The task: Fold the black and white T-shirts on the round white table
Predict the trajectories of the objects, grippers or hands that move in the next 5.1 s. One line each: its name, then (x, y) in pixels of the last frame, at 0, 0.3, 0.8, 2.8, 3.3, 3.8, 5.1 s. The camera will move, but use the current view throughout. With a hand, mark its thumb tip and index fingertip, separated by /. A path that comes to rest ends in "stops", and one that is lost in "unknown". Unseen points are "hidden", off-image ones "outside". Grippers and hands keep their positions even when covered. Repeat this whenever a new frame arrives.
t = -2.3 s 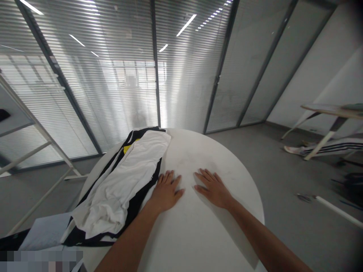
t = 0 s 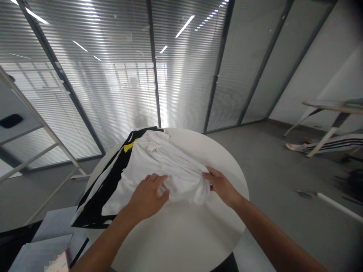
white T-shirt: (158, 171) (169, 182) (170, 184) (174, 191) (168, 193) (170, 190) (174, 186)
left hand: (167, 190)/(168, 177) (152, 198)/(154, 195) (160, 206)/(164, 209) (141, 147)/(142, 149) (126, 152)/(123, 151) (157, 148)/(158, 147) (163, 143)/(162, 139)
right hand: (202, 174)/(196, 171) (218, 184)/(210, 182) (200, 184)/(193, 177) (203, 142)/(205, 140) (186, 154)/(185, 149) (189, 152)/(188, 149) (200, 148)/(200, 144)

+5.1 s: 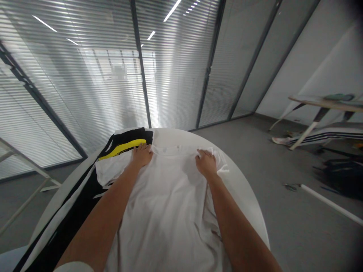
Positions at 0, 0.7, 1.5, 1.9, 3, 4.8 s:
white T-shirt: (167, 208) (164, 210) (163, 215) (162, 216) (163, 216) (170, 213)
left hand: (152, 151)/(151, 145) (127, 160)/(127, 151) (102, 169)/(97, 162) (101, 165)/(97, 158) (127, 155)/(131, 146) (145, 173)/(147, 164)
right hand: (198, 157)/(197, 150) (194, 160)/(194, 153) (189, 163)/(186, 158) (189, 163)/(186, 158) (189, 163)/(187, 157) (218, 164)/(220, 157)

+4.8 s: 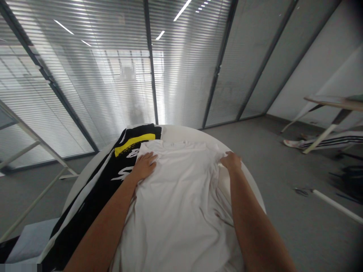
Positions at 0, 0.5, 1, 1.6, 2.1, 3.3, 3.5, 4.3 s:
white T-shirt: (177, 200) (177, 201) (177, 200) (177, 201) (173, 201) (175, 200) (175, 200) (156, 203)
right hand: (223, 159)/(226, 153) (221, 156)/(227, 158) (219, 152)/(222, 151) (216, 146)/(219, 137) (194, 155)/(196, 150) (205, 156)/(202, 154) (202, 154)/(200, 151) (154, 145)/(151, 145)

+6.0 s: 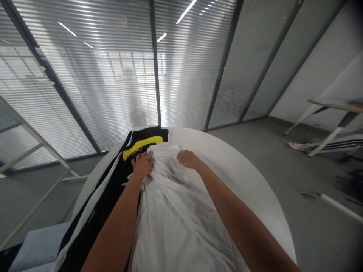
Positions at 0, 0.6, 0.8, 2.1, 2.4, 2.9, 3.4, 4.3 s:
white T-shirt: (172, 204) (173, 198) (173, 198) (174, 203) (177, 204) (195, 203) (198, 197) (190, 182)
left hand: (151, 159)/(152, 152) (151, 159)/(153, 152) (150, 160)/(153, 151) (153, 161)/(155, 156) (159, 161)/(164, 156) (184, 162)/(182, 158) (185, 161)/(187, 158) (181, 159)/(181, 154)

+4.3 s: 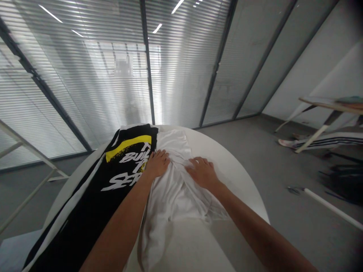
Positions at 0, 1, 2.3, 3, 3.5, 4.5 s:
white T-shirt: (177, 184) (179, 178) (175, 165) (182, 171) (175, 187) (173, 189)
left hand: (168, 160)/(169, 154) (174, 205)/(177, 190) (171, 202)/(176, 187) (169, 203)/(171, 202) (168, 199)/(173, 189) (155, 189)/(154, 168)
right hand: (187, 169)/(189, 161) (203, 173)/(204, 172) (192, 186)/(190, 174) (220, 159)/(218, 169) (194, 176)/(193, 185) (198, 190)/(189, 170)

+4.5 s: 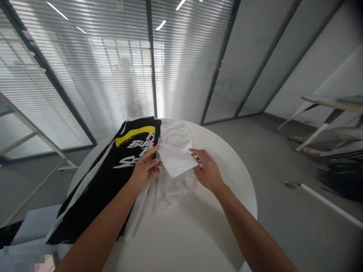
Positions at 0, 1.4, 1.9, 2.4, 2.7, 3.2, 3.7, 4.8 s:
white T-shirt: (175, 162) (176, 168) (179, 173) (179, 174) (178, 191) (177, 191) (180, 195) (179, 197)
left hand: (160, 159)/(159, 146) (164, 163)/(163, 155) (169, 209)/(175, 202) (160, 211)/(171, 199) (152, 241)/(167, 225) (164, 176)/(168, 173) (167, 160)/(167, 155) (167, 160)/(168, 158)
right hand: (195, 165)/(188, 149) (196, 179)/(188, 164) (214, 194)/(199, 182) (210, 202)/(196, 188) (217, 221)/(201, 210) (192, 185)/(188, 179) (184, 172)/(182, 168) (191, 167)/(188, 164)

